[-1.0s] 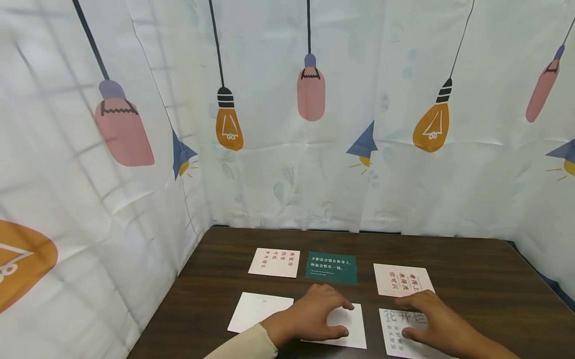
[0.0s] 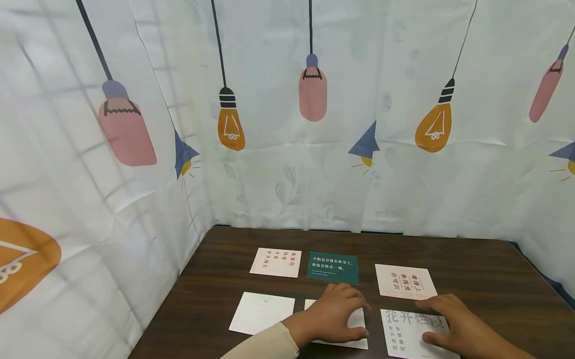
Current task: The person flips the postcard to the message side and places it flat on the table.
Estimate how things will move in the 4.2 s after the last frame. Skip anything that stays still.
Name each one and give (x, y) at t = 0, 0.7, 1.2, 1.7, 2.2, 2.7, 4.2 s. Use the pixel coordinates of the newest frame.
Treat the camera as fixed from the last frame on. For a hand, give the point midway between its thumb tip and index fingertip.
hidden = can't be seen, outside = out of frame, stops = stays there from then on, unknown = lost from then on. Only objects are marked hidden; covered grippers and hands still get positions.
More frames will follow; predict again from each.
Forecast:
white postcard with gray characters: (417, 335) (417, 335) (417, 335) (418, 334) (418, 333) (418, 331) (418, 319)
left hand: (364, 326) (373, 327) (378, 326) (383, 327) (383, 329) (383, 327) (377, 321)
right hand: (414, 328) (426, 331) (433, 333) (437, 335) (437, 335) (437, 332) (438, 327)

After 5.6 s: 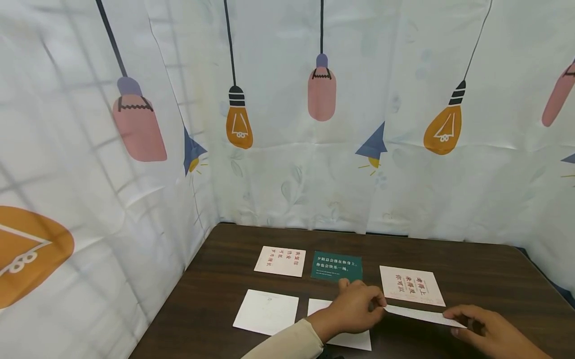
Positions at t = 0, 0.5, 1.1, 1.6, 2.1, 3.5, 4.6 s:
white postcard with gray characters: (424, 316) (422, 318) (420, 324) (420, 329) (420, 332) (408, 335) (408, 335)
left hand: (379, 313) (378, 310) (384, 322) (384, 330) (385, 335) (370, 315) (329, 290)
right hand: (445, 327) (445, 324) (442, 334) (440, 339) (439, 342) (419, 319) (378, 286)

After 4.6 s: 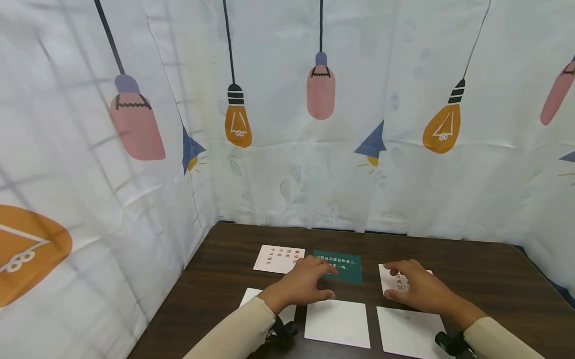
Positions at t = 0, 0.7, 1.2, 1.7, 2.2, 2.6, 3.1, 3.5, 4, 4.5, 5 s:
left hand: (329, 289) (314, 280) (303, 276) (293, 272) (281, 266) (273, 264) (264, 260) (258, 258) (254, 257) stops
right hand: (377, 284) (363, 275) (353, 272) (345, 270) (336, 268) (328, 266) (319, 264) (311, 264) (302, 263) (298, 263) (293, 262)

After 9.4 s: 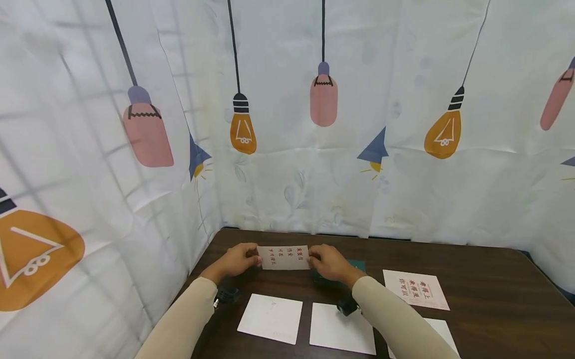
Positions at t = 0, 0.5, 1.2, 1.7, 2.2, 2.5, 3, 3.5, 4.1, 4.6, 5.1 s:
pale pink postcard with red characters: (284, 257) (284, 259) (285, 259) (284, 261) (284, 266) stops
left hand: (250, 262) (250, 262) (253, 261) (255, 265) (255, 270) (254, 272) (254, 273) (254, 272) (271, 268) (285, 269) (293, 269)
right hand: (299, 264) (298, 262) (297, 263) (294, 266) (293, 272) (293, 274) (292, 274) (294, 272) (302, 270) (314, 269) (322, 270)

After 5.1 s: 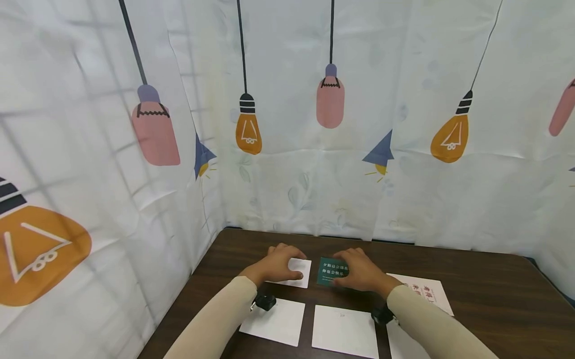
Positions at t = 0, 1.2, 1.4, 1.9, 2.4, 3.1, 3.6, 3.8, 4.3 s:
left hand: (296, 270) (310, 270) (312, 270) (314, 271) (315, 272) (316, 271) (316, 269) (316, 268) (314, 263)
right hand: (326, 272) (346, 274) (349, 274) (354, 277) (358, 279) (359, 279) (359, 276) (360, 274) (362, 268)

